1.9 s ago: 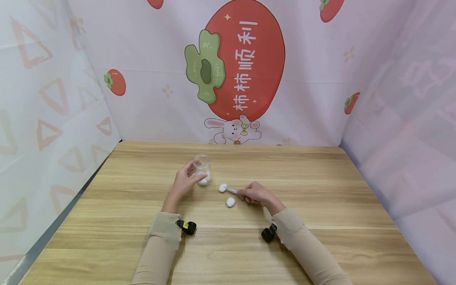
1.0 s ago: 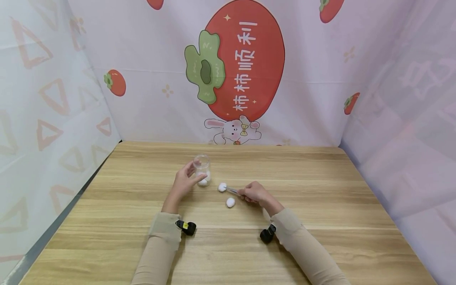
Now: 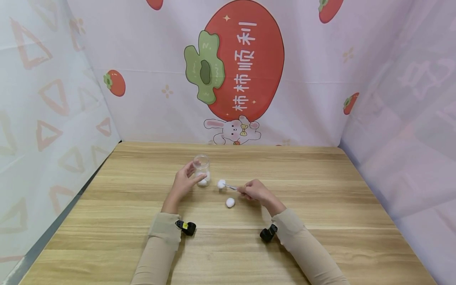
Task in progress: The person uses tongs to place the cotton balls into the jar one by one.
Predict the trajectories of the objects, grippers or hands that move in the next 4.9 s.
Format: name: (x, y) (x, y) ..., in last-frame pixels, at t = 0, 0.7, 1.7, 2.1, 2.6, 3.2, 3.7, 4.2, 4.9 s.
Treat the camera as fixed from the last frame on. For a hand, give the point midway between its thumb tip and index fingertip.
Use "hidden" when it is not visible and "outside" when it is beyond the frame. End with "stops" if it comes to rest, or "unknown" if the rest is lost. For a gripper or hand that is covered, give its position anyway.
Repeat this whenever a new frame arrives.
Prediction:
metal tongs: (234, 188) (234, 184) (233, 179) (233, 177) (231, 175) (228, 171) (227, 169) (225, 167) hidden
white cotton ball: (222, 184) (221, 178) (220, 174) (219, 171) (217, 168) (215, 164) (213, 162) (212, 160) hidden
right hand: (240, 194) (240, 191) (240, 187) (239, 184) (238, 182) (235, 178) (233, 176) (231, 174) unknown

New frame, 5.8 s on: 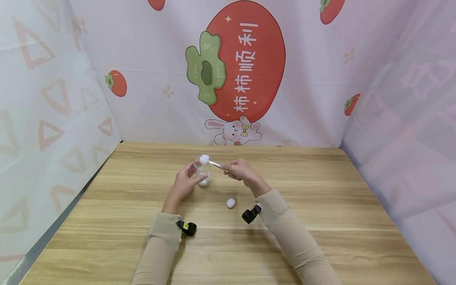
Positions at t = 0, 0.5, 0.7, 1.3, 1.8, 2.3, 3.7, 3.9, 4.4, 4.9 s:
metal tongs: (217, 165) (217, 165) (217, 165) (219, 166) (221, 168) (224, 170) (232, 178) (233, 178) (234, 180) (237, 182)
white cotton ball: (204, 159) (203, 171) (203, 171) hidden hidden hidden hidden hidden hidden hidden
right hand: (223, 172) (222, 172) (222, 172) (224, 173) (225, 175) (228, 177) (234, 183) (235, 184) (239, 187) (242, 190)

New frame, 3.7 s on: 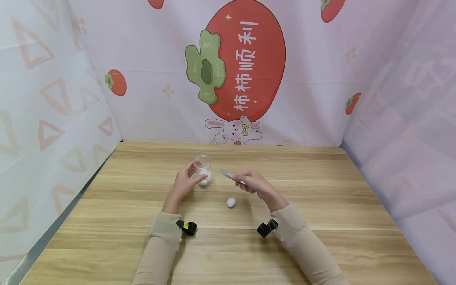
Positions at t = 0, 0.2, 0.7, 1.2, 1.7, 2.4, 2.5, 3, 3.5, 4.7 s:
metal tongs: (232, 177) (233, 178) (235, 180) (238, 182) (240, 185) (244, 188) (244, 188) (246, 192) (248, 195) (247, 202)
right hand: (234, 183) (235, 183) (239, 186) (242, 189) (244, 191) (249, 195) (249, 196) (250, 199) (253, 201) (256, 208)

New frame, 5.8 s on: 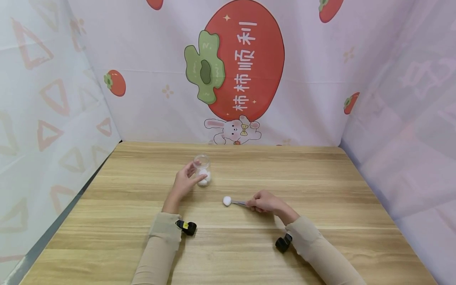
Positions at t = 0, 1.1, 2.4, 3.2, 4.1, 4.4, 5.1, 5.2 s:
clear jar: (202, 170) (202, 170) (202, 170) (202, 170) (209, 173) (210, 174) stops
metal tongs: (242, 204) (239, 204) (240, 193) (239, 182) (236, 174) (234, 172) (230, 170) (230, 170)
white cotton ball: (227, 201) (224, 202) (224, 188) (224, 176) (220, 167) (218, 164) (214, 163) (214, 162)
left hand: (201, 168) (201, 169) (201, 169) (200, 169) (209, 172) (210, 173) stops
right hand: (250, 209) (245, 207) (246, 199) (245, 190) (241, 181) (239, 179) (234, 176) (234, 176)

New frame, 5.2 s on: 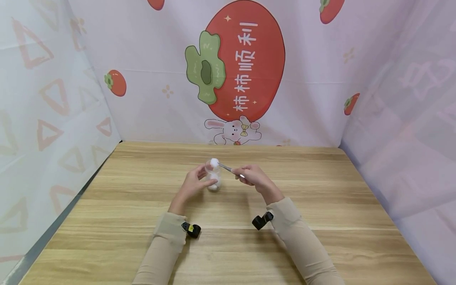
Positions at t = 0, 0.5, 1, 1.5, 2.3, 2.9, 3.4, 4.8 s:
metal tongs: (230, 170) (230, 170) (230, 171) (235, 171) (255, 177) stops
right hand: (234, 176) (235, 176) (234, 177) (238, 177) (251, 176) (256, 176) (254, 177) (252, 179)

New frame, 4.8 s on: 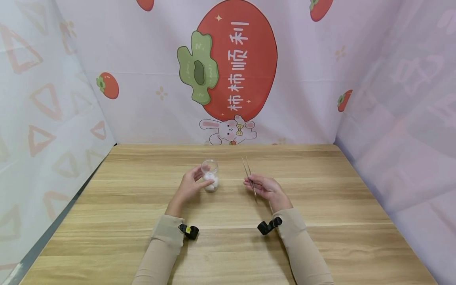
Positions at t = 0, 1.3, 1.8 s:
metal tongs: (250, 178) (249, 187) (247, 188)

